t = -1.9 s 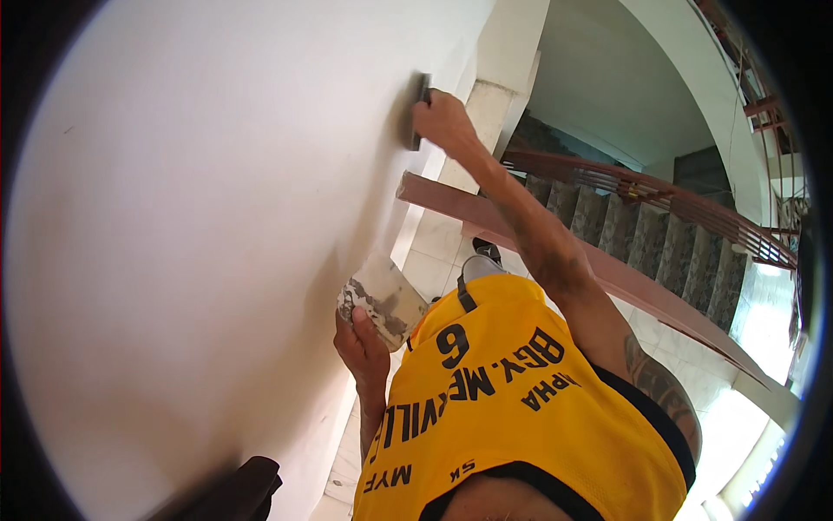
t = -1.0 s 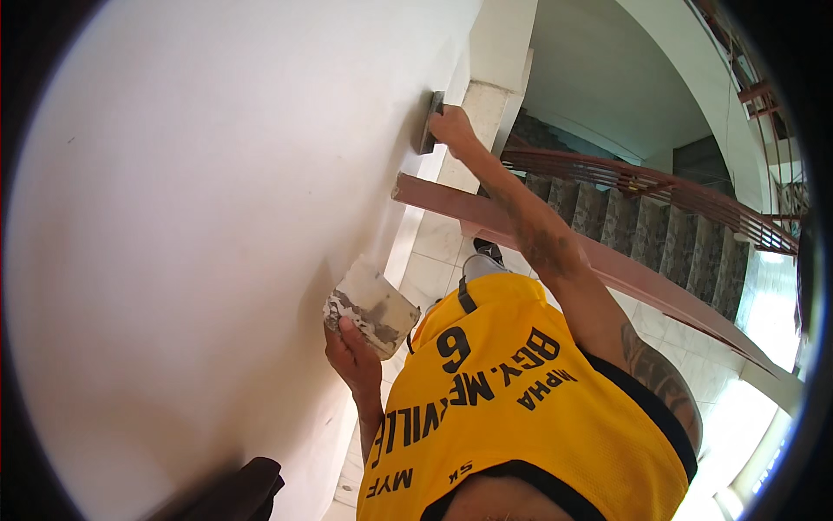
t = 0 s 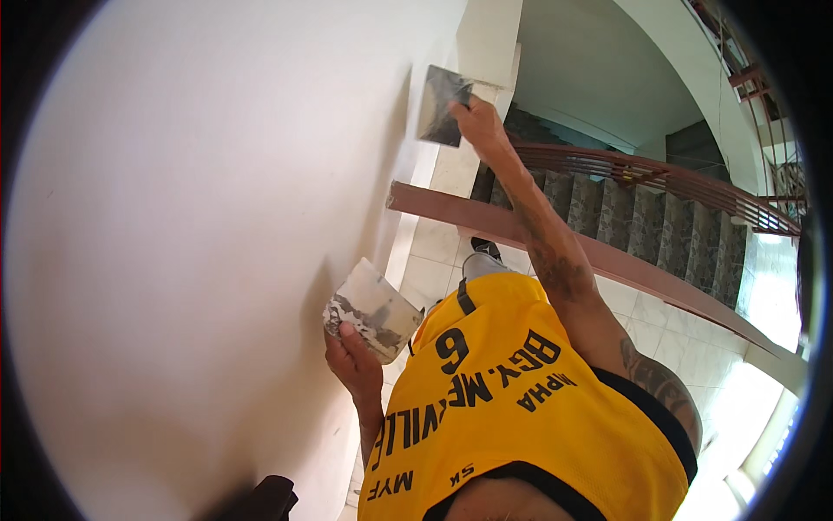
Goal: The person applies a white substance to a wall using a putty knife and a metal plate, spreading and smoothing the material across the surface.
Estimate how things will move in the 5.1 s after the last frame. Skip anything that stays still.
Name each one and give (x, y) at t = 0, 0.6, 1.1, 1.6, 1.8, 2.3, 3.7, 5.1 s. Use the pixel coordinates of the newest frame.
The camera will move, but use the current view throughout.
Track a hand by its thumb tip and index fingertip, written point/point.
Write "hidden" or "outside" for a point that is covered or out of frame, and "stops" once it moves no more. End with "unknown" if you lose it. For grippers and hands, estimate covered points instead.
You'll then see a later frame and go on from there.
dark steel putty knife: (442, 106) (404, 118) (435, 80) (399, 131) (378, 132) (398, 97) (399, 100) (419, 73)
plaster-covered metal plate: (374, 309) (372, 311) (372, 315) (373, 308) (375, 307) (365, 319) (366, 333) (368, 331)
left hand: (342, 325)/(342, 308) (340, 326)/(340, 306) (340, 327)/(341, 308) (343, 322)/(344, 303) (342, 318)/(342, 299) (329, 334)/(330, 316) (327, 344)/(333, 333) (330, 343)/(331, 330)
right hand: (448, 105)/(450, 116) (406, 139)/(409, 124) (444, 96)/(444, 92) (403, 153)/(402, 150) (388, 152)/(392, 161) (414, 123)/(410, 101) (404, 127)/(405, 103) (426, 97)/(424, 79)

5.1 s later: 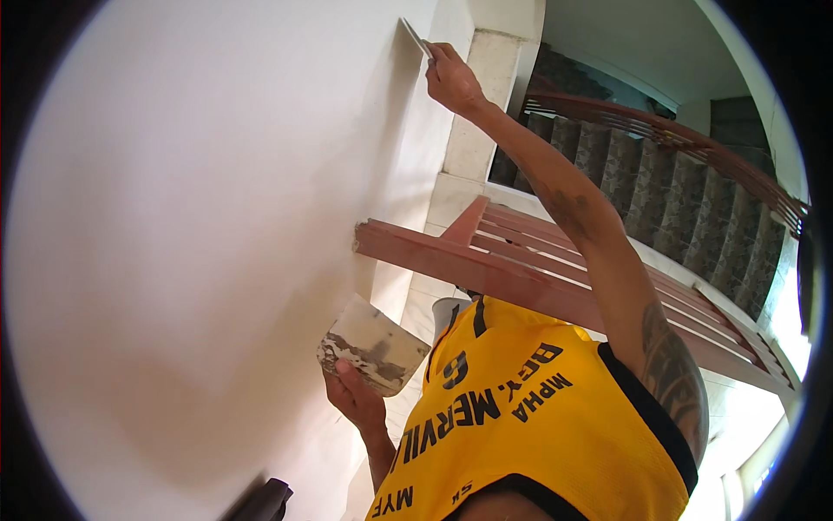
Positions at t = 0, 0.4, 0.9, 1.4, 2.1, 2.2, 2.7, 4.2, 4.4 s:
dark steel putty knife: (418, 40) (384, 173) (441, 36) (412, 120) (443, 138) (426, 141) (462, 55) (479, 30) (466, 25)
right hand: (430, 68)/(425, 47) (411, 191)/(388, 158) (445, 58)/(447, 52) (413, 149)/(419, 136) (447, 111)/(439, 114) (430, 118)/(424, 123) (463, 52)/(459, 52) (481, 42)/(488, 42) (470, 37)/(474, 37)

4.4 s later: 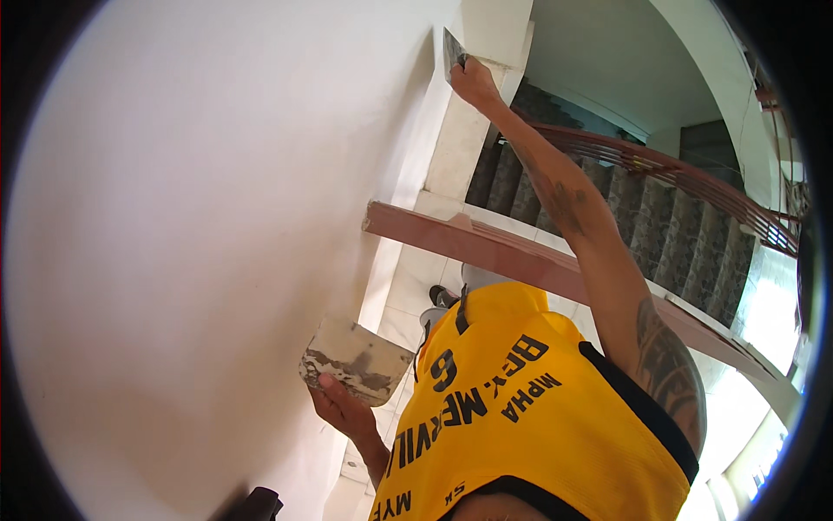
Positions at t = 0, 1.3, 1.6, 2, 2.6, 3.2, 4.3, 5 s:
dark steel putty knife: (453, 55) (365, 136) (424, 104) (422, 84) (364, 160) (417, 99) (390, 151) (392, 99)
plaster-covered metal plate: (357, 361) (357, 351) (358, 349) stops
left hand: (320, 378)/(318, 357) (328, 369)/(326, 347) (327, 365)/(328, 345) (329, 364)/(331, 343) (325, 362)/(324, 339) stops
right hand: (456, 66)/(459, 66) (361, 118)/(363, 131) (434, 103)/(436, 113) (431, 106)/(431, 94) (378, 193)/(374, 161) (422, 102)/(425, 103) (406, 179)/(396, 137) (407, 136)/(398, 107)

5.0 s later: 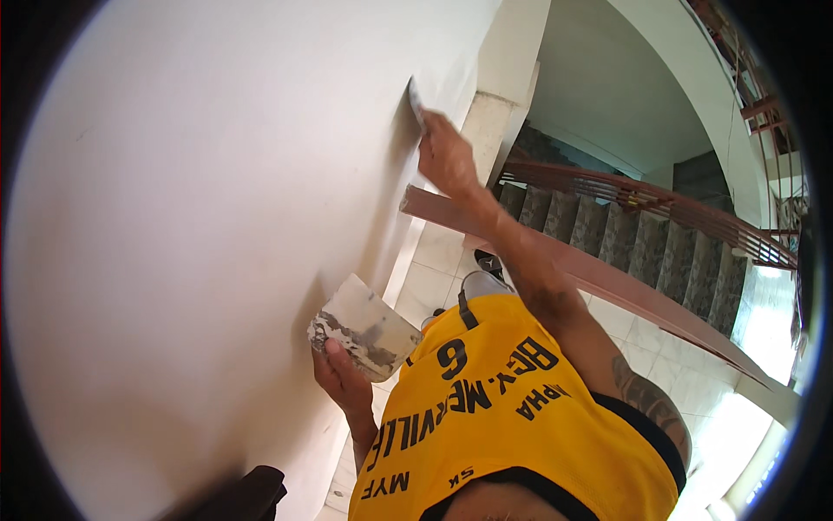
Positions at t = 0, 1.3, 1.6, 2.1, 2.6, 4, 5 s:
dark steel putty knife: (416, 104) (397, 145) (376, 202) (440, 141) (389, 111) (485, 256) (541, 307)
plaster-covered metal plate: (364, 328) (363, 324) (361, 324) (359, 332) (360, 334) (455, 223) (482, 257)
left hand: (328, 343)/(330, 319) (324, 336)/(327, 312) (321, 336)/(323, 312) (318, 346)/(311, 324) (321, 348)/(313, 323) (449, 216)/(460, 209) (476, 239)/(484, 237)
right hand: (427, 138)/(422, 111) (401, 182)/(401, 156) (396, 218)/(399, 210) (442, 127)/(439, 132) (393, 141)/(399, 136) (495, 297)/(477, 262) (543, 331)/(545, 312)

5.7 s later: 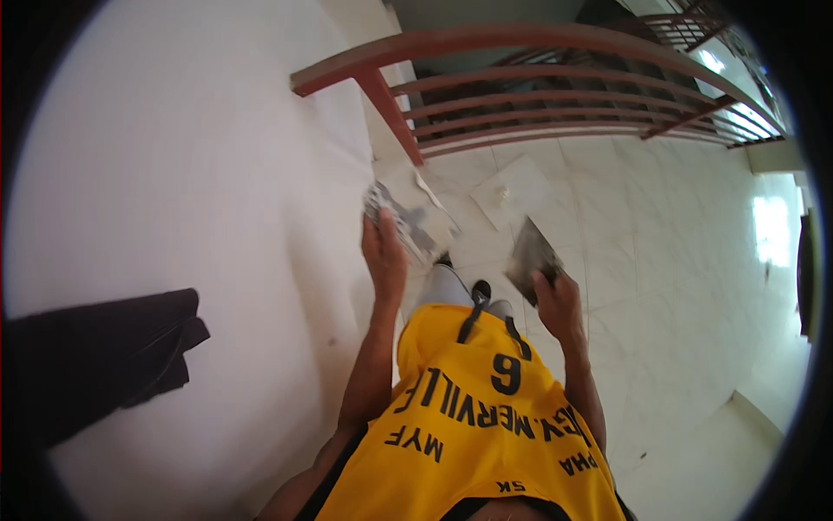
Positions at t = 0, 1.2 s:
dark steel putty knife: (531, 259) (329, 95)
plaster-covered metal plate: (413, 218) (367, 237)
left hand: (388, 214)/(389, 206) (352, 243)/(354, 246)
right hand: (539, 273)/(538, 274) (344, 100)/(344, 101)

